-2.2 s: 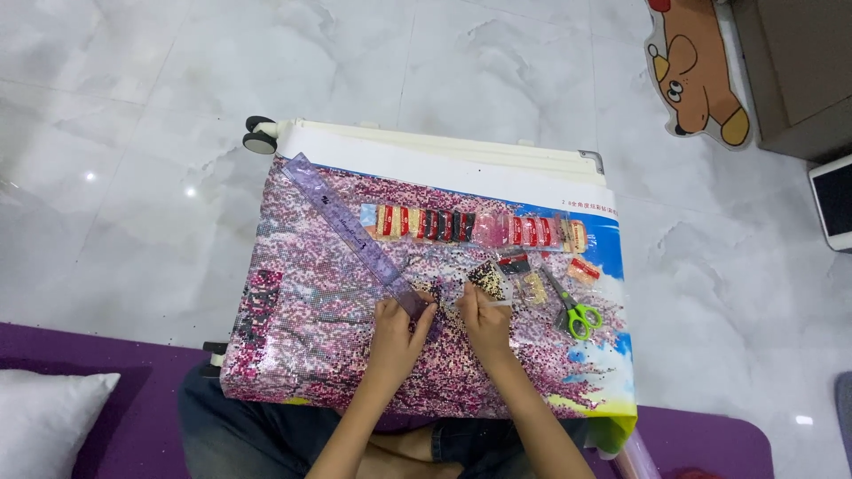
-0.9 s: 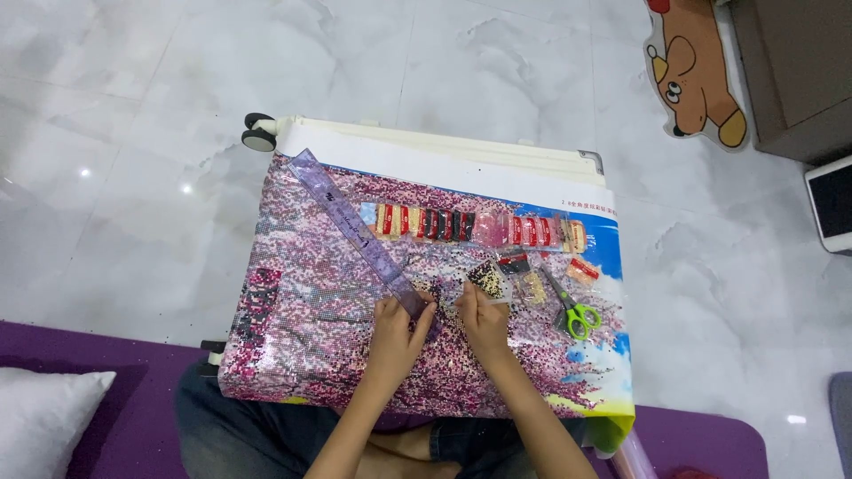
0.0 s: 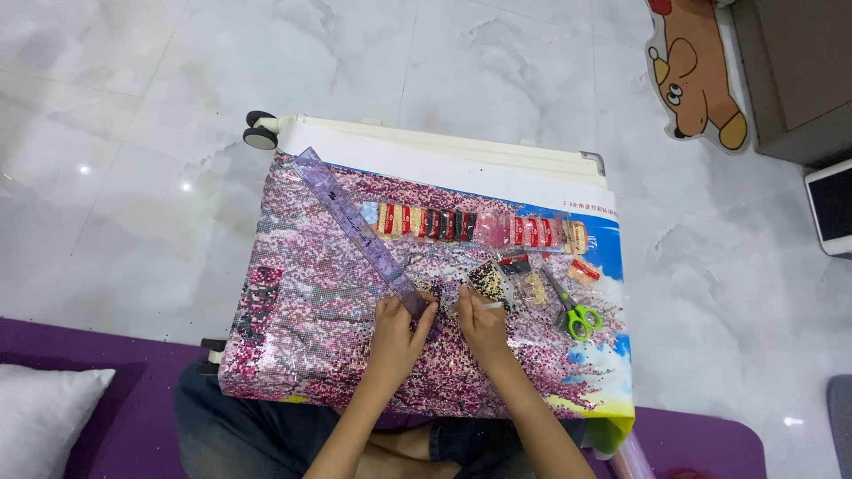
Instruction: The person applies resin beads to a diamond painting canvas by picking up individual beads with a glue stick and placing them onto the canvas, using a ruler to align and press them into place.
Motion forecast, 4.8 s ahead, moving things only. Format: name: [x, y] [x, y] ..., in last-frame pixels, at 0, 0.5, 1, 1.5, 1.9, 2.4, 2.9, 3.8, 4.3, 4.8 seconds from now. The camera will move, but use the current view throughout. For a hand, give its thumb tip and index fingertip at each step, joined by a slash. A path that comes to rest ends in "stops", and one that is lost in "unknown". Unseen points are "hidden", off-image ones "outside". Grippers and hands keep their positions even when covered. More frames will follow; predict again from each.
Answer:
translucent purple ruler: [366, 239] [366, 240] [298, 249] [280, 251] [283, 253] [314, 243] [352, 233] [354, 233] stops
thin white glue stick pen: [481, 307] [481, 307] [538, 273] [542, 277] [540, 275] [526, 281] [482, 298] stops
left hand: [431, 308]/[433, 305] [434, 310]/[434, 305] [390, 303]/[402, 292] [382, 310]/[385, 303] [383, 309]/[386, 304] [404, 307]/[407, 296] [425, 297]/[425, 292] stops
right hand: [461, 291]/[455, 312] [463, 292]/[457, 314] [522, 253]/[507, 277] [522, 250]/[510, 267] [521, 250]/[509, 267] [538, 258]/[511, 283] [466, 283]/[456, 301] stops

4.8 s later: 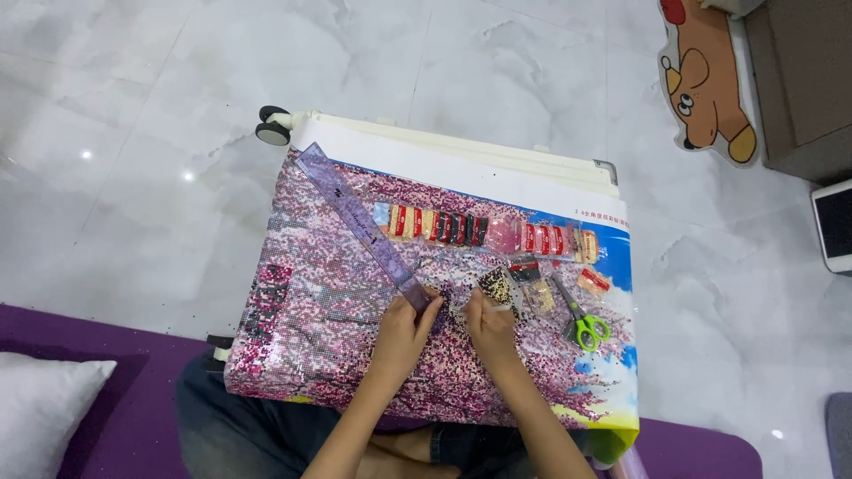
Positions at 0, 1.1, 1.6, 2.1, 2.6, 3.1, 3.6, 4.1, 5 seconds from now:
translucent purple ruler: [370, 234] [443, 241] [428, 239] [370, 239] [370, 262] [369, 262] [376, 243] [358, 248] [347, 267]
thin white glue stick pen: [487, 309] [539, 267] [537, 269] [516, 296] [491, 308] [488, 307] [526, 309] [486, 312] [500, 308]
left hand: [437, 304]/[437, 300] [443, 324]/[445, 316] [439, 323]/[450, 315] [431, 313]/[438, 302] [444, 318]/[440, 304] [442, 317]/[437, 302] [437, 317]/[438, 309] [424, 310]/[432, 315] [411, 309]/[418, 309]
right hand: [472, 292]/[463, 315] [534, 259]/[515, 281] [523, 258]/[511, 276] [506, 278]/[489, 303] [476, 292]/[465, 312] [484, 287]/[468, 309] [519, 290]/[493, 303] [456, 313]/[474, 268] [475, 321]/[491, 279]

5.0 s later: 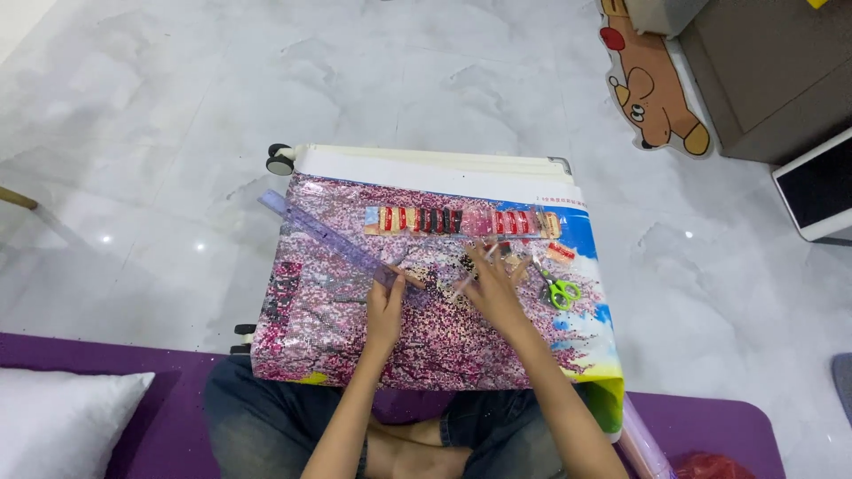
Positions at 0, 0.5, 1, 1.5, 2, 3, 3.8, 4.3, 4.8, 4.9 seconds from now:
translucent purple ruler: [343, 247] [341, 253] [236, 296] [260, 366] [279, 344] [277, 359] [317, 265] [424, 212] [365, 199] [361, 202]
thin white glue stick pen: [474, 270] [455, 272] [531, 339] [450, 337] [475, 292] [505, 297] [528, 277] [518, 247] [524, 252] [524, 252]
left hand: [399, 278]/[406, 279] [395, 275]/[402, 276] [311, 315]/[313, 300] [331, 391]/[335, 384] [348, 377]/[351, 366] [344, 388]/[347, 378] [390, 297]/[400, 296] [441, 271]/[436, 269] [415, 250]/[417, 251] [416, 254]/[417, 252]
right hand: [454, 282]/[464, 247] [440, 276]/[455, 238] [514, 303]/[521, 284] [426, 334]/[447, 300] [453, 280]/[469, 248] [497, 269]/[500, 246] [519, 262]/[500, 262] [509, 232]/[498, 237] [513, 238]/[499, 255] [513, 237]/[500, 255]

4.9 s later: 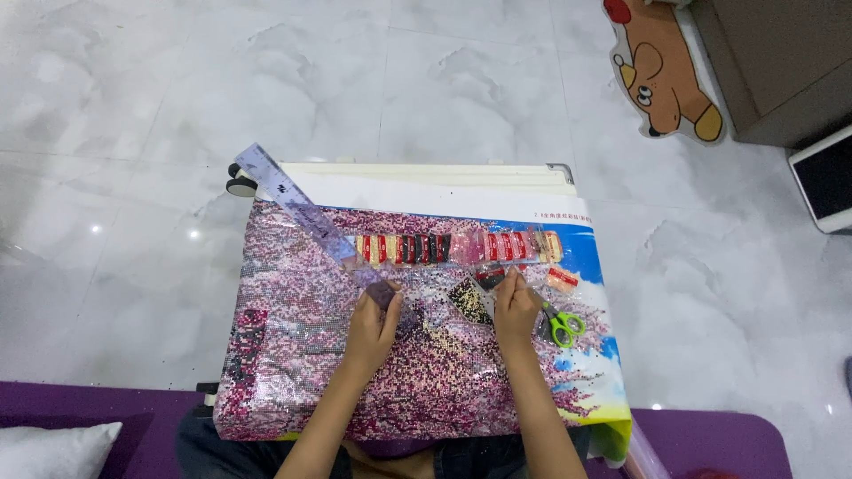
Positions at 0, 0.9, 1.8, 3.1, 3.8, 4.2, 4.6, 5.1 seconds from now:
translucent purple ruler: [330, 241] [341, 231] [350, 240] [378, 236] [382, 236] [358, 232] stops
thin white glue stick pen: [523, 289] [522, 287] [513, 294] [466, 317] [527, 287] [465, 308] [461, 309] [458, 311]
left hand: [397, 299]/[399, 293] [400, 297]/[402, 287] [412, 303]/[408, 291] [416, 307]/[412, 299] [417, 310]/[415, 304] [406, 301]/[407, 298] stops
right hand: [509, 272]/[495, 292] [506, 273]/[495, 292] [502, 277]/[484, 295] [460, 297]/[443, 321] [534, 276]/[502, 294] [451, 293]/[439, 316] [448, 296]/[438, 319] [443, 298]/[435, 319]

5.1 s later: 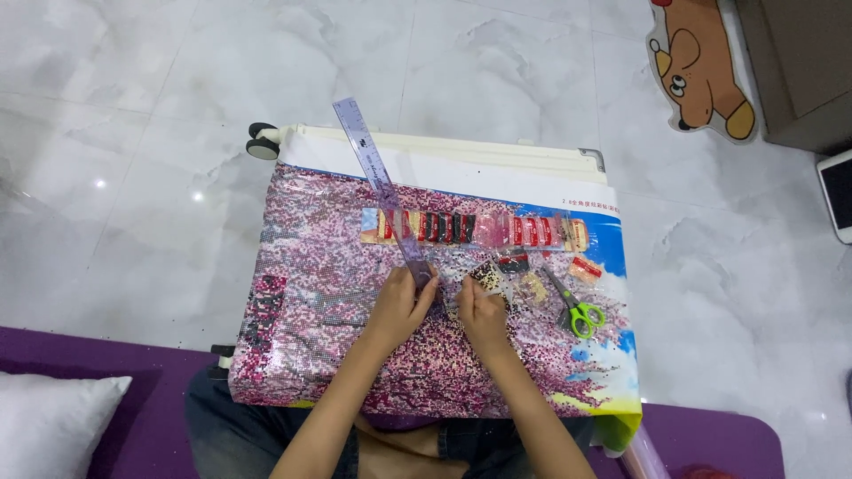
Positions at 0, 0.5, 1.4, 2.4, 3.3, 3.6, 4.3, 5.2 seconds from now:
translucent purple ruler: [390, 205] [388, 206] [390, 205] [410, 213] [429, 207] [416, 204] [407, 202] [424, 211]
thin white glue stick pen: [479, 295] [481, 288] [478, 287] [556, 277] [531, 271] [533, 271] [536, 289] [471, 300]
left hand: [432, 282]/[429, 278] [431, 282]/[428, 277] [432, 283]/[428, 278] [439, 287]/[435, 288] [438, 294]/[434, 295] [435, 293]/[434, 293] [435, 287]/[435, 285] [437, 290]/[434, 283]
right hand: [466, 281]/[455, 301] [466, 274]/[456, 295] [461, 274]/[455, 299] [559, 262]/[523, 281] [522, 259]/[506, 278] [527, 259]/[508, 279] [515, 270]/[496, 288] [451, 288]/[449, 307]

